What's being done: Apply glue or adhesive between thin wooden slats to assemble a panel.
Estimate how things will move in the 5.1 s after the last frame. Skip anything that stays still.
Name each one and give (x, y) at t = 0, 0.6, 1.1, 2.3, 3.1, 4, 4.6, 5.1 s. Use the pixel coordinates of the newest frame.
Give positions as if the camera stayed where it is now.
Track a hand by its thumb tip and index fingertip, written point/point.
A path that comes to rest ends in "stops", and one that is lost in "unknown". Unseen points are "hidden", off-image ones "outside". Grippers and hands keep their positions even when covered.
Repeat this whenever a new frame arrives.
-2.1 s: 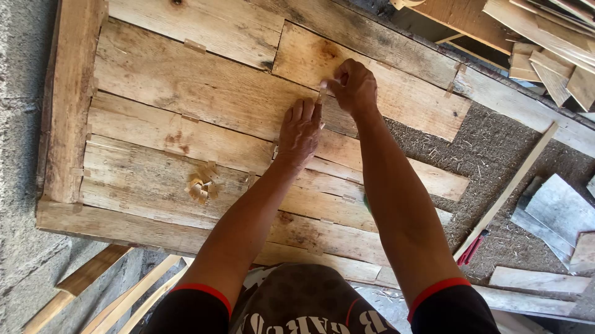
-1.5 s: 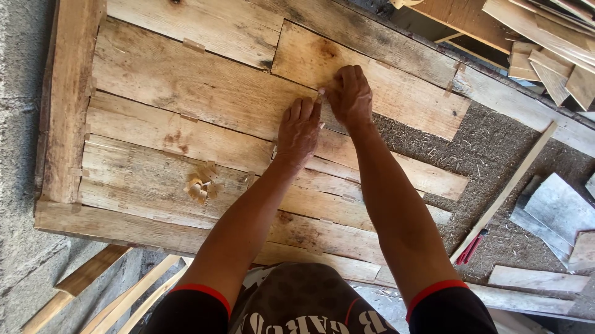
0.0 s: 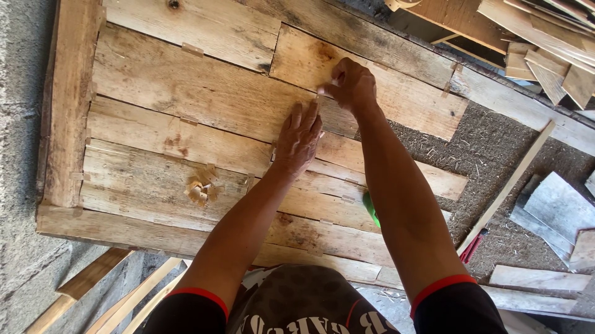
short brown paper tape strip: hidden hidden hidden hidden (184, 181) (350, 225) (373, 217) (374, 205)
left hand: (321, 133)/(316, 112) (322, 133)/(317, 108) (323, 125)/(316, 110) (187, 197)/(185, 192) (211, 184)/(208, 185) (349, 223)/(347, 221) (374, 221)/(368, 217) (375, 204)/(352, 191)
right hand: (319, 90)/(336, 79) (321, 106)/(332, 75) (355, 167)/(355, 166) (317, 266)/(318, 253) (312, 269)/(312, 257) (355, 232)/(352, 226) (379, 215)/(381, 211) (377, 207)/(391, 206)

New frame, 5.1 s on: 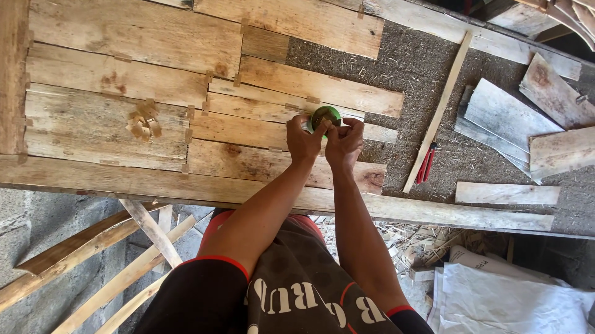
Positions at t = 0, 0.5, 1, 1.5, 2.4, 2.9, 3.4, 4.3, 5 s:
short brown paper tape strip: (329, 125) (330, 128) (328, 127) (322, 124) (313, 131) (282, 150) (268, 143) (256, 141) (258, 142)
left hand: (329, 122)/(307, 118) (327, 118)/(309, 119) (324, 121)/(314, 107) (318, 120)/(310, 105) (307, 130)/(298, 115) (280, 148)/(272, 134) (211, 119)/(189, 91) (211, 114)/(196, 88) (208, 100)/(192, 73)
right hand: (332, 124)/(345, 122) (335, 129)/(346, 126) (332, 127)/(344, 121) (338, 130)/(348, 120) (316, 138)/(323, 123) (289, 149)/(289, 151) (276, 143)/(276, 145) (262, 138)/(263, 141) (265, 141)/(265, 143)

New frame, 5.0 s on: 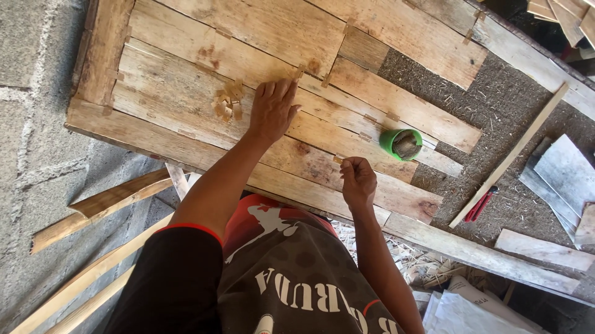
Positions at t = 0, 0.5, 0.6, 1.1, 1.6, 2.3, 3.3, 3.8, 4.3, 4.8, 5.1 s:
short brown paper tape strip: (337, 160) (337, 157) (335, 153) (330, 76) (304, 2) outside outside outside outside outside outside
left hand: (301, 106)/(295, 77) (308, 97)/(300, 61) (308, 97)/(299, 62) (296, 60)/(289, 35) (292, 39)/(293, 28) (293, 32)/outside (295, 31)/outside (294, 31)/(294, 0) (293, 30)/outside (292, 28)/outside (293, 32)/outside
right hand: (346, 161)/(344, 162) (343, 158)/(342, 159) (343, 154)/(341, 155) (343, 77)/(341, 78) outside outside outside outside outside outside outside

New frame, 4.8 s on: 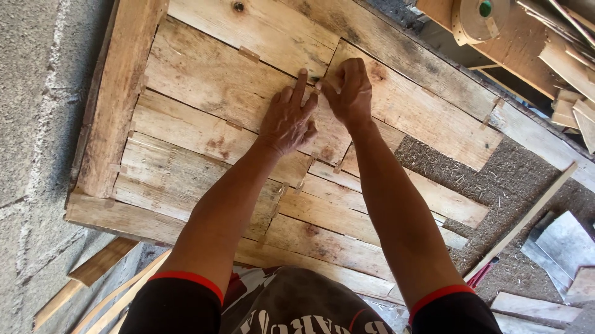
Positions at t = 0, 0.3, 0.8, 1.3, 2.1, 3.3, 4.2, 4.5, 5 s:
short brown paper tape strip: hidden hidden hidden hidden hidden (237, 191) (376, 245) (403, 238) (411, 226)
left hand: (310, 122)/(316, 86) (311, 122)/(307, 92) (311, 123)/(309, 81) (311, 114)/(307, 73) (210, 213)/(211, 215) (240, 193)/(236, 191) (376, 250)/(377, 243) (409, 246)/(407, 240) (415, 232)/(396, 210)
right hand: (319, 82)/(339, 75) (319, 89)/(337, 73) (319, 108)/(333, 80) (343, 218)/(347, 211) (348, 258)/(350, 252) (347, 279)/(350, 271) (379, 245)/(376, 240) (405, 236)/(405, 233) (416, 228)/(427, 229)

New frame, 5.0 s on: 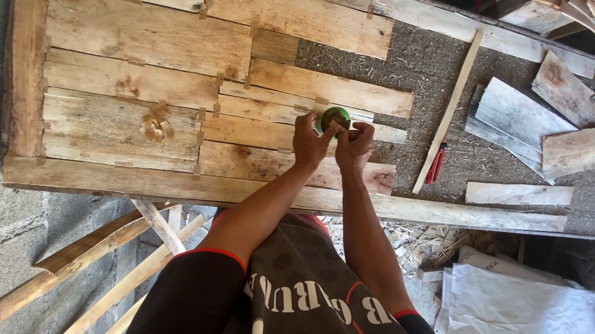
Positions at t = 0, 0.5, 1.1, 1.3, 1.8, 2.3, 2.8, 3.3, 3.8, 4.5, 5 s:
short brown paper tape strip: (336, 126) (339, 132) (345, 133) (342, 132) (339, 128) (334, 127) (293, 123) (236, 77) (223, 42) outside outside
left hand: (338, 127)/(315, 114) (339, 124)/(319, 119) (335, 122)/(324, 115) (337, 129)/(330, 113) (334, 124)/(326, 108) (332, 122)/(323, 109) (287, 123)/(281, 111) (214, 74)/(206, 65) outside outside outside
right hand: (343, 127)/(355, 126) (343, 130)/(356, 129) (354, 137)/(365, 133) (348, 133)/(359, 128) (357, 138)/(360, 129) (334, 157)/(342, 125) (297, 126)/(306, 117) (243, 76)/(245, 79) (229, 39)/(231, 38) outside outside

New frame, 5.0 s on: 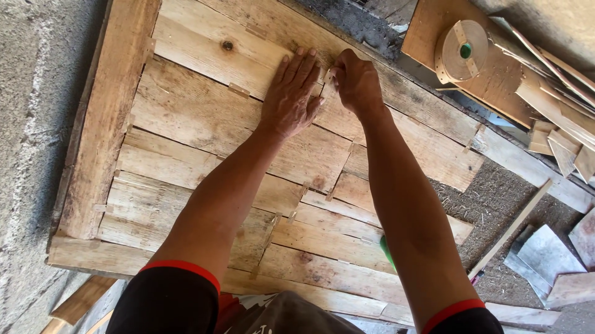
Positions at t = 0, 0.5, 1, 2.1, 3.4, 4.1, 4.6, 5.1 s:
short brown paper tape strip: (328, 76) (326, 76) (325, 76) (326, 67) (324, 62) (325, 63) (324, 63) (317, 68)
left hand: (323, 99)/(317, 61) (322, 95)/(329, 67) (319, 96)/(325, 70) (320, 92)/(326, 64) (315, 91)/(324, 54) (315, 94)/(324, 62) (313, 94)/(322, 64) (314, 92)/(307, 59)
right hand: (334, 65)/(338, 71) (327, 65)/(336, 68) (326, 67)/(338, 64) (323, 63)/(346, 62) (322, 58)/(343, 56) (326, 55)/(344, 57) (322, 52)/(341, 58) (316, 67)/(340, 60)

